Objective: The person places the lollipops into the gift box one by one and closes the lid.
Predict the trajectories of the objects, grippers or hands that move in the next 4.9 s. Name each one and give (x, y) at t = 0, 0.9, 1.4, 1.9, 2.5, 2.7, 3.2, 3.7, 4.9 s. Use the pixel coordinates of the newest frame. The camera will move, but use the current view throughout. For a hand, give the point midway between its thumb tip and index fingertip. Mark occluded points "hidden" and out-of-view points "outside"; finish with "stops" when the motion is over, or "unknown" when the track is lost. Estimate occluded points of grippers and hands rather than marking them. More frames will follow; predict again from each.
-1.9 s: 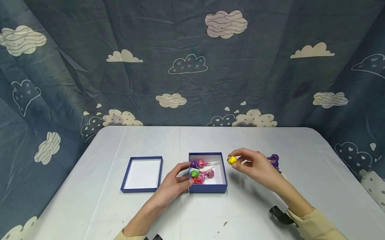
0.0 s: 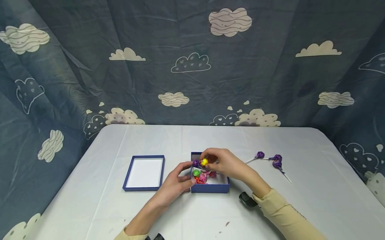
right hand: (209, 163) (208, 166) (209, 167) (210, 164) (216, 160) (223, 159) (242, 160) (263, 162) (284, 164)

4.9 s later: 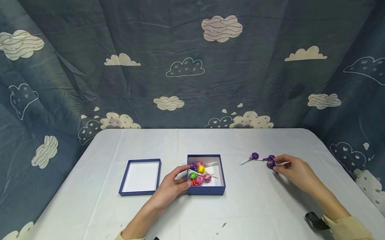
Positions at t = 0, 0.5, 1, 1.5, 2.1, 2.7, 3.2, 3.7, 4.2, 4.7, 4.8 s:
purple lollipop: (271, 165) (270, 164) (270, 164) (266, 163) (261, 161) (255, 161) (248, 160) (240, 160) (229, 160) (216, 158) (214, 158)
right hand: (278, 164) (274, 165) (273, 165) (270, 162) (265, 161) (257, 161) (251, 160) (244, 161) (233, 160) (221, 159) (218, 159)

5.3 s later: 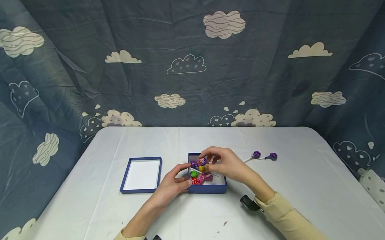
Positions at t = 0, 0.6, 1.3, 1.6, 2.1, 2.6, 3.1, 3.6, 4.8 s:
purple lollipop: (202, 162) (199, 171) (196, 174) stops
right hand: (208, 162) (205, 171) (202, 173) (202, 174) (203, 170) (215, 161) (233, 160) (250, 159) (276, 154)

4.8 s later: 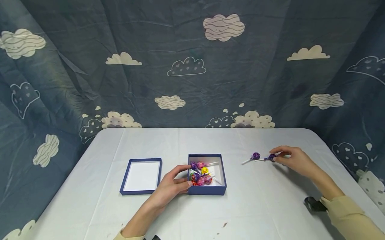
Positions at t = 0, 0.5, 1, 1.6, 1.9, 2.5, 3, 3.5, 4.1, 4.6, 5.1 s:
purple lollipop: (273, 157) (272, 157) (271, 156) (272, 157) (273, 155) (271, 157) (269, 156) (264, 157) (253, 157) (246, 156) (238, 154)
right hand: (276, 155) (275, 156) (275, 155) (272, 156) (273, 155) (273, 156) (271, 156) (266, 156) (255, 158) (249, 156) (241, 155)

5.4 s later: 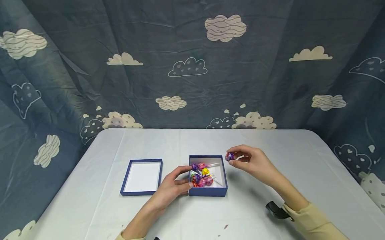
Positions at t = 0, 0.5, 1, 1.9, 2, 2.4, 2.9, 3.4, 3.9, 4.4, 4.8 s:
purple lollipop: (230, 157) (216, 157) (205, 160) (196, 167) stops
right hand: (233, 157) (220, 158) (209, 160) (201, 167) (201, 168) (199, 169) (199, 170) (199, 169) (200, 168) (203, 163) (215, 159)

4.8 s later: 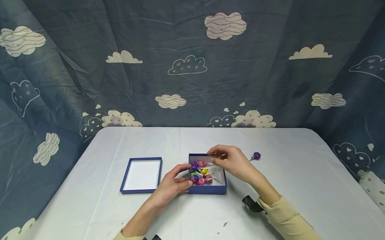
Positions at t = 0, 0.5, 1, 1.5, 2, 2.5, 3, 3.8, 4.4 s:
right hand: (215, 157) (235, 152) (251, 150) (261, 151) (261, 153) (258, 154) stops

